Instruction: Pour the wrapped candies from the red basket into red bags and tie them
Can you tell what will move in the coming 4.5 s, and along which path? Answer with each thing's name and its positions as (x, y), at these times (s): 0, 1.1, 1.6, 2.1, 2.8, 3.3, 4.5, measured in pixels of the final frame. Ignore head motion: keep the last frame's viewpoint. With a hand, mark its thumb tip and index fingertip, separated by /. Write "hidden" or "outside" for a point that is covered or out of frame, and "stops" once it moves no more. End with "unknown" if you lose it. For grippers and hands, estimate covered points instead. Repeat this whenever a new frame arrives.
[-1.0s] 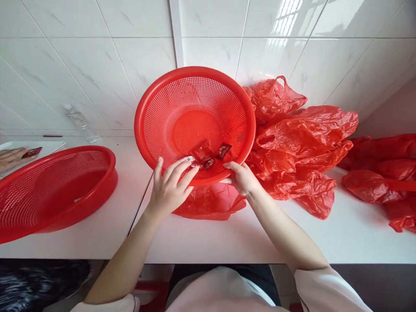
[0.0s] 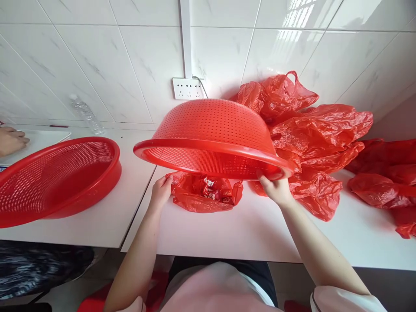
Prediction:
large red perforated basket: (212, 140) (101, 181) (66, 192) (41, 200) (74, 187) stops
red plastic bag: (207, 192) (208, 190) (208, 190) (208, 190) (209, 189) (220, 175) (214, 177)
right hand: (257, 173)/(260, 157) (207, 170)/(198, 170) unknown

